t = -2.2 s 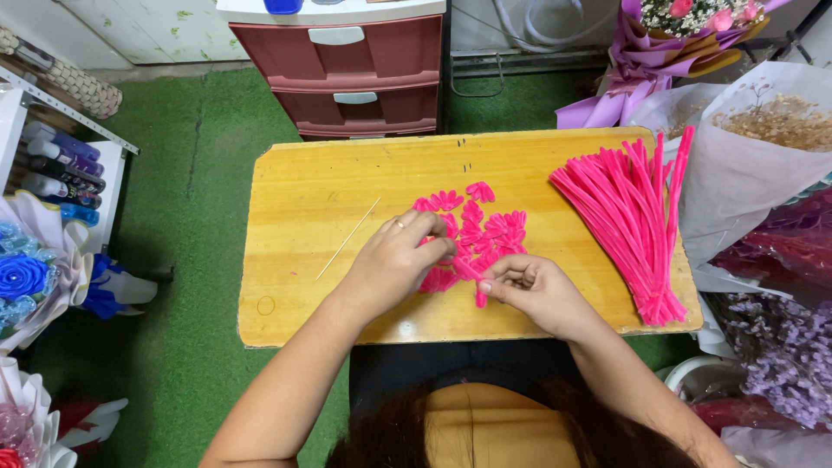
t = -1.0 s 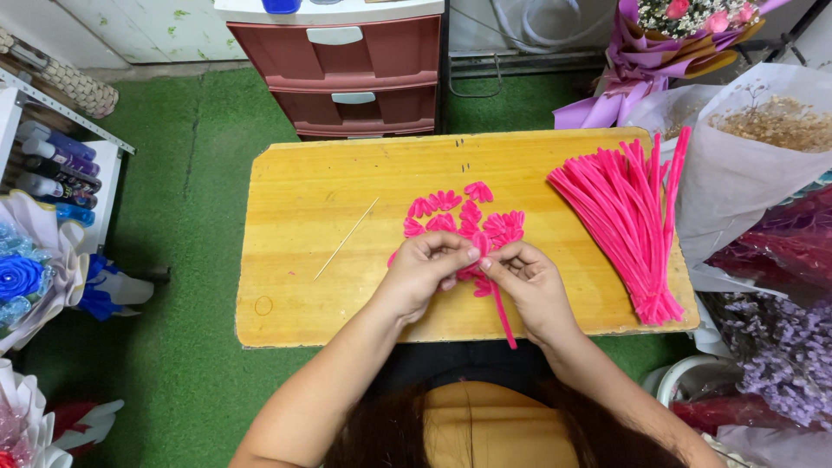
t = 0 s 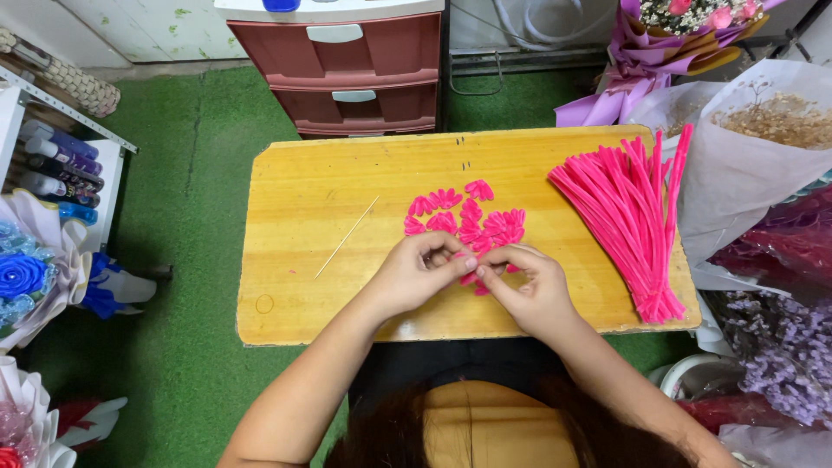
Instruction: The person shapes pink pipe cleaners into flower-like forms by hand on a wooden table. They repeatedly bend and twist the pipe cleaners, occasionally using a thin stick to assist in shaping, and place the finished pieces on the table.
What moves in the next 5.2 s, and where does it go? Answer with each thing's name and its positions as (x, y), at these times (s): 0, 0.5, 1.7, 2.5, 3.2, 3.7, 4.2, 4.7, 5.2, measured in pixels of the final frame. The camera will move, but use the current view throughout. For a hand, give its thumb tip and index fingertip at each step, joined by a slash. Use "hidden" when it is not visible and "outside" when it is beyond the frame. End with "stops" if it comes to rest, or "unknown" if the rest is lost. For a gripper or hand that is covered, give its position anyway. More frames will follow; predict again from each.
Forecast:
pink pipe cleaner petal: (480, 257) (480, 275) (478, 267) (486, 255) (481, 267) (465, 272) (455, 250) (472, 264) (480, 262)
left hand: (472, 266)/(471, 256) (473, 271)/(476, 270) (466, 273)/(470, 254) (462, 259)/(461, 238) (474, 256)/(468, 260) (456, 237)/(461, 239) (403, 226)/(407, 216) (457, 254)/(459, 245) (468, 267)/(471, 260)
right hand: (478, 271)/(478, 264) (479, 275)/(475, 269) (487, 272)/(486, 269) (497, 254)/(498, 251) (483, 276)/(489, 268) (478, 274)/(486, 271) (491, 259)/(496, 261) (488, 257)/(489, 266) (489, 258)/(491, 267)

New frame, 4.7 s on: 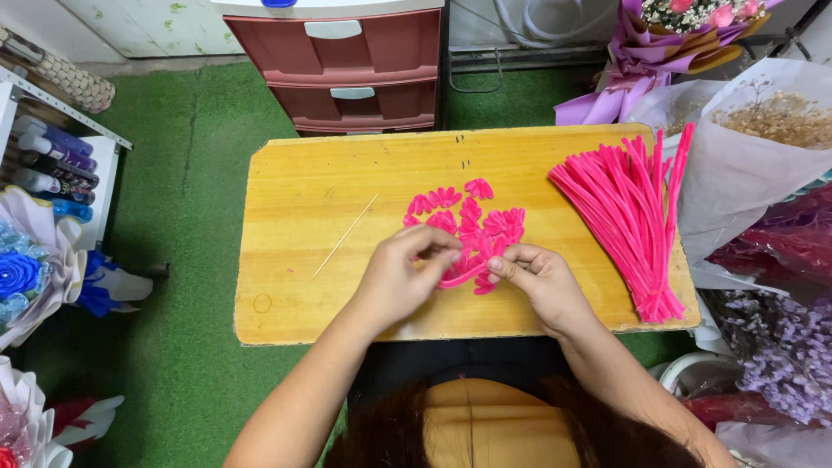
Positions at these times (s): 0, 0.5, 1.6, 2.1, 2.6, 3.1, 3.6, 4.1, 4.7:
left hand: (458, 255)/(461, 245) (469, 268)/(472, 261) (466, 271)/(471, 264) (450, 264)/(451, 248) (435, 245)/(438, 234) (445, 241)/(441, 229) (463, 274)/(467, 263) (459, 280)/(460, 260) (474, 287)/(474, 281)
right hand: (489, 258)/(490, 267) (489, 259)/(492, 268) (482, 263)/(485, 271) (497, 253)/(498, 262) (483, 262)/(481, 271) (478, 268)/(481, 268) (476, 273)/(480, 271) (464, 285)/(470, 276) (495, 249)/(496, 250)

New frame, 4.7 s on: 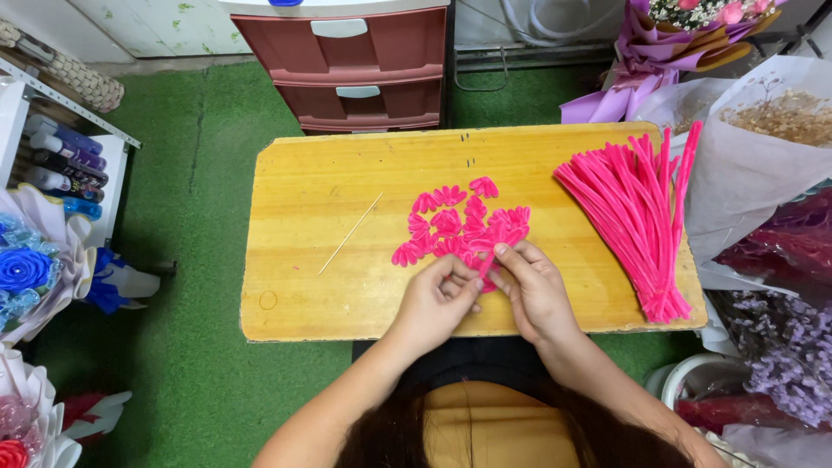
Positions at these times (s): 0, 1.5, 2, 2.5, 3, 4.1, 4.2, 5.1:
pink pipe cleaner petal: (486, 264) (486, 258) (477, 268) (490, 245) (474, 259) (480, 248) (479, 249) (483, 262)
left hand: (477, 285)/(477, 279) (463, 260)/(463, 253) (469, 251)/(454, 262) (469, 281)/(473, 279) (443, 253)/(439, 253) (464, 260)/(466, 248) (465, 264)/(468, 253) (463, 283)/(469, 249)
right hand: (498, 247)/(499, 248) (482, 269)/(484, 260) (472, 279)/(482, 279) (489, 253)/(489, 251) (472, 276)/(475, 268) (479, 258)/(476, 258) (479, 259)/(477, 262) (486, 275)/(483, 273)

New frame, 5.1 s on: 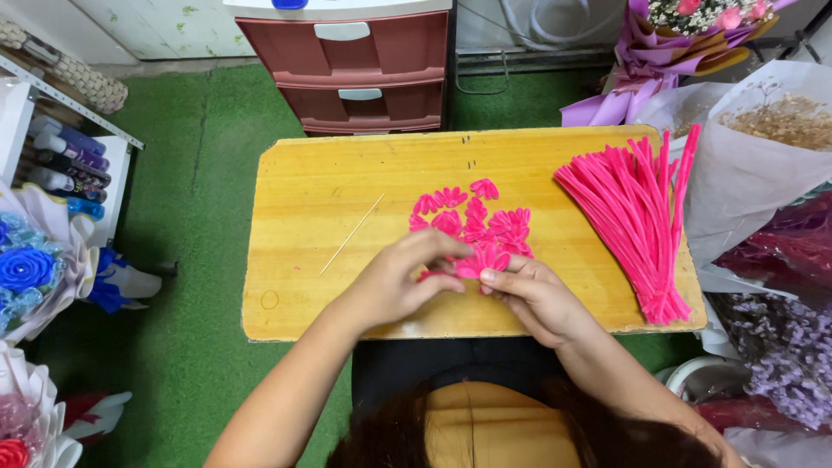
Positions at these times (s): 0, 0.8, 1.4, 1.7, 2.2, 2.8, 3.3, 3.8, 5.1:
left hand: (462, 284)/(469, 250) (459, 264)/(458, 262) (456, 256)/(456, 257) (462, 259)/(461, 263) (460, 257)/(461, 266) (464, 267)/(458, 269) (466, 267)/(459, 269) (466, 268)/(464, 268) (474, 277)/(474, 279)
right hand: (485, 276)/(483, 274) (476, 273)/(479, 267) (481, 271)/(482, 271) (476, 277)/(480, 275) (475, 282)/(480, 281) (466, 294)/(472, 291) (468, 294)/(477, 289) (467, 273)/(470, 271) (475, 280)/(477, 275)

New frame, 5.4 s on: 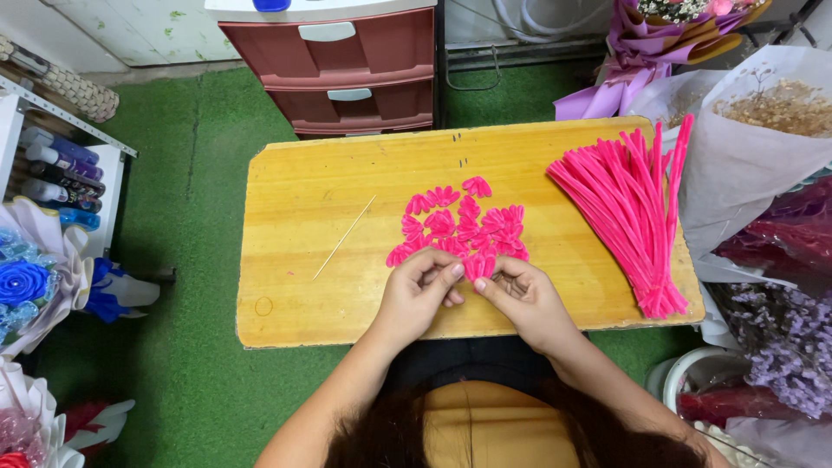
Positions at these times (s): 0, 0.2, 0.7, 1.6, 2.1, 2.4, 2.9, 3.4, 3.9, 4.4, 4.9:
pink pipe cleaner petal: (477, 266) (475, 269) (476, 272) (483, 268) (477, 272) (480, 270) (475, 274) (465, 270) (428, 227) (418, 240) (416, 239)
large bundle of pink pipe cleaners: (629, 213) (629, 213) (629, 213) (629, 213) (629, 213) (629, 213) (629, 213) (629, 213) (630, 211) (624, 210) (528, 229)
left hand: (458, 269)/(463, 269) (455, 267)/(459, 265) (454, 268)/(458, 269) (470, 257)/(469, 259) (457, 266)/(454, 274) (458, 261)/(463, 262) (467, 272)/(467, 264) (464, 270)/(464, 260) (420, 238)/(415, 212) (418, 263)/(414, 242) (479, 268)/(481, 257)
right hand: (467, 279)/(468, 274) (464, 282)/(467, 277) (475, 289)/(477, 287) (479, 284)/(479, 282) (476, 287)/(482, 285) (472, 280)/(472, 282) (470, 290)/(474, 291) (483, 296)/(486, 291) (624, 267)/(681, 237) (617, 284)/(622, 281) (515, 313)/(513, 302)

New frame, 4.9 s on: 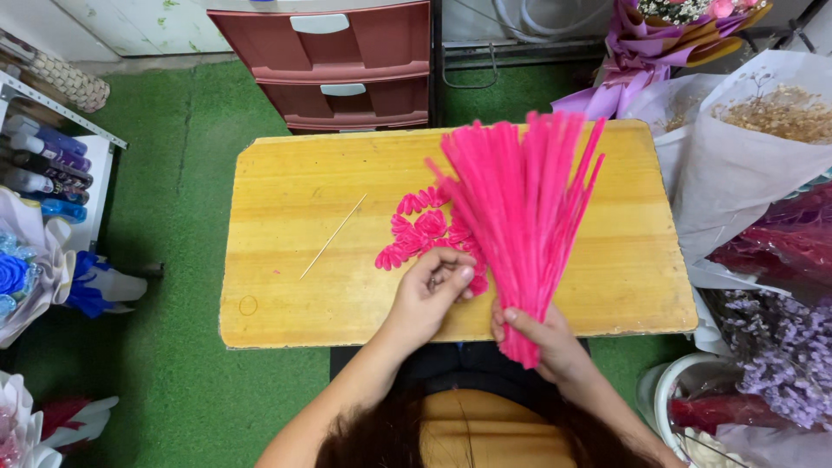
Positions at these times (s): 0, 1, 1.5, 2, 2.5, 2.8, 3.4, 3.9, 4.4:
large bundle of pink pipe cleaners: (520, 231) (503, 239) (504, 237) (509, 236) (506, 234) (509, 234) (639, 195) (620, 220) (619, 219)
small bunch of pink pipe cleaners: hidden hidden (436, 253) (439, 259) (444, 247) (425, 236) (346, 235) (359, 254) (357, 258)
left hand: (469, 270)/(472, 259) (483, 277)/(475, 274) (479, 277)/(476, 269) (471, 274)/(478, 273) (477, 270)/(485, 268) (447, 241)/(458, 238) (343, 252)/(346, 246) (367, 268)/(347, 254) (322, 245)/(320, 250)
right hand: (505, 316)/(503, 305) (482, 324)/(471, 308) (487, 319)/(479, 315) (495, 315)/(481, 316) (488, 319)/(483, 312) (488, 325)/(489, 312) (600, 275)/(653, 252) (597, 293)/(648, 280) (593, 275)/(666, 237)

